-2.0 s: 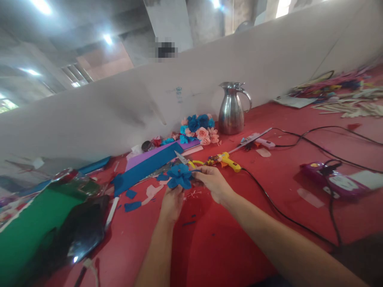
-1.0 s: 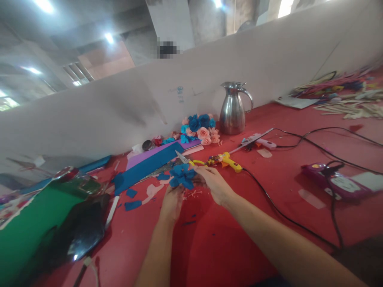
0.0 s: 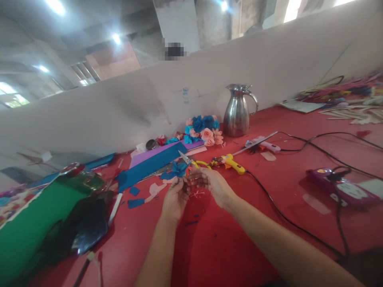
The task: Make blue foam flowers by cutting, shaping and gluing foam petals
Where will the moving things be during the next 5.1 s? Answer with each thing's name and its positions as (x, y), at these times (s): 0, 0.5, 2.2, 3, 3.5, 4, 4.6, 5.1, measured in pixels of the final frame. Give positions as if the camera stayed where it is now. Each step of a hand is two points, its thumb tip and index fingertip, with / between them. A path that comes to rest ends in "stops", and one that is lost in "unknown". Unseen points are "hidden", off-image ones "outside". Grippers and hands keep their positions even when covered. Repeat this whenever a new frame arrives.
blue foam flower: (179, 170) (184, 172) (187, 178) (190, 176) (189, 177) (188, 177) (185, 178) (190, 182)
left hand: (184, 178)/(183, 181) (189, 179)/(187, 182) (190, 184)/(189, 182) (192, 183)/(188, 177) (190, 183)/(187, 181) (189, 184)/(187, 180) (187, 182)/(185, 179) (191, 189)/(186, 187)
right hand: (199, 169)/(192, 175) (192, 176)/(192, 177) (192, 186)/(188, 184) (194, 182)/(191, 184) (194, 184)/(185, 183) (192, 184)/(185, 184) (195, 183)/(190, 181) (198, 175)/(199, 179)

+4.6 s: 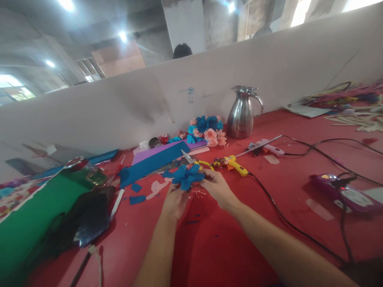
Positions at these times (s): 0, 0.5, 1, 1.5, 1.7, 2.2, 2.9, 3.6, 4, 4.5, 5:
blue foam flower: (188, 176) (193, 181) (193, 180) (193, 184) (194, 186) (194, 185) (193, 182) (191, 179) stops
left hand: (190, 181)/(188, 178) (194, 188)/(189, 185) (194, 188)/(190, 186) (192, 188)/(192, 187) (195, 191)/(193, 190) (195, 189)/(194, 189) (192, 189)/(192, 187) (191, 187)/(190, 184) (192, 188)/(190, 184) (191, 188)/(189, 186) (190, 187)/(188, 187)
right hand: (198, 182)/(194, 180) (202, 174)/(203, 178) (202, 172)/(203, 177) (198, 171)/(201, 179) (200, 171)/(204, 179) (197, 175)/(200, 180) (200, 173)/(199, 175) (198, 177)/(196, 172) stops

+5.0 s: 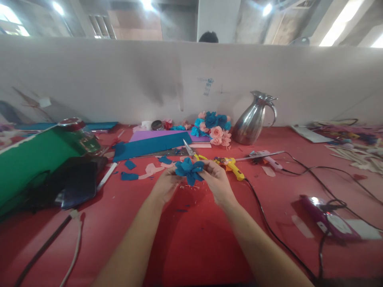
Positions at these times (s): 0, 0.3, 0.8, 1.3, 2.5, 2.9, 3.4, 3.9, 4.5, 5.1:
right hand: (197, 168)/(197, 166) (202, 166)/(201, 162) (188, 180)/(189, 175) (193, 180)/(189, 181) (191, 176)/(191, 176) (193, 176)/(192, 180) (193, 179)/(190, 180) stops

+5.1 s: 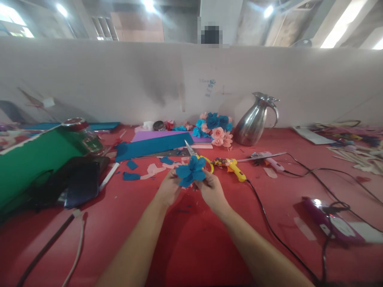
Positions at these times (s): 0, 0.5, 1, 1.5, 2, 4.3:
blue foam flower: (191, 171) (192, 170) (189, 168) (195, 174) (198, 177) (186, 162)
left hand: (193, 176)/(188, 179) (195, 177)/(190, 174) (195, 173)/(191, 170) (196, 177)/(191, 180) (196, 179)/(197, 184) (187, 167)/(184, 168)
right hand: (194, 179)/(193, 181) (194, 178)/(192, 177) (196, 173)/(195, 175) (214, 158)/(202, 169) (204, 164)/(202, 167) (206, 164)/(203, 168)

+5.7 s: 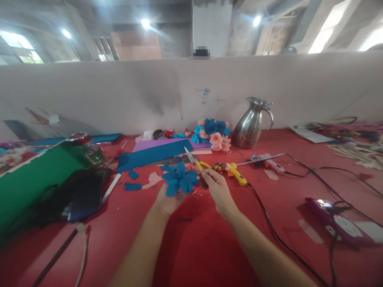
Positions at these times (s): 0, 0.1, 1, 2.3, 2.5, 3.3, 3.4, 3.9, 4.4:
blue foam flower: (180, 179) (184, 181) (194, 178) (191, 179) (191, 180) (187, 181) stops
left hand: (182, 171)/(178, 177) (185, 172)/(182, 178) (194, 182)/(190, 185) (180, 174)/(183, 171) (181, 175)/(183, 173) (179, 176)/(181, 177) (179, 176)/(181, 177) (181, 176)/(184, 176) (180, 176)/(184, 180)
right hand: (200, 173)/(198, 177) (193, 182)/(192, 178) (194, 185)/(198, 188) (198, 189)/(194, 191) (198, 189)/(194, 190) (197, 190)/(192, 191) (197, 190)/(192, 191) (197, 192)/(191, 193) (196, 189)/(189, 189)

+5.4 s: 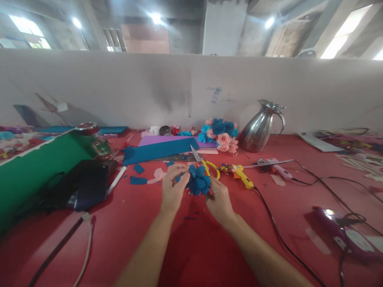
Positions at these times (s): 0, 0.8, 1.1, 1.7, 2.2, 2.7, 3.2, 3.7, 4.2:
blue foam flower: (199, 180) (196, 182) (211, 176) (284, 132) (222, 127) stops
left hand: (188, 173)/(191, 177) (180, 165)/(180, 166) (176, 165)/(177, 165) (186, 171)/(189, 167) (186, 171)/(190, 168) (180, 170)/(183, 166) (154, 172)/(152, 164) (175, 175)/(179, 170) (171, 172)/(174, 165)
right hand: (206, 190)/(198, 189) (207, 190)/(203, 194) (209, 186)/(210, 194) (257, 127)/(251, 139) (222, 143)/(223, 140) (185, 208)/(175, 205) (164, 260)/(159, 258) (172, 248)/(165, 246) (179, 235)/(174, 235)

